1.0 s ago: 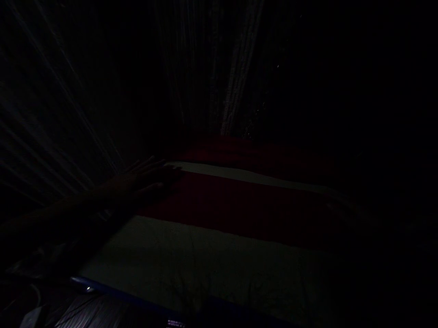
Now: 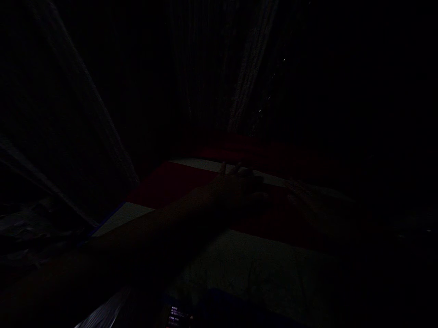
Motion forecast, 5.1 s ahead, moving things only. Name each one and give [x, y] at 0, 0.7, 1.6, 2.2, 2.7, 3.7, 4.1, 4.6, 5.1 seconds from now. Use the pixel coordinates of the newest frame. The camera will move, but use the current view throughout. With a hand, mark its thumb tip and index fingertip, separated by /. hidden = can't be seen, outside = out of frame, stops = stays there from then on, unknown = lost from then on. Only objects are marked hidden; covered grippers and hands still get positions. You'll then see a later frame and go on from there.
left hand: [267, 198]/[263, 180] [270, 221]/[264, 193] [269, 223]/[264, 191] [269, 220]/[264, 191] unknown
right hand: [286, 200]/[281, 185] [280, 208]/[277, 190] [273, 209]/[269, 190] [276, 209]/[270, 191] stops

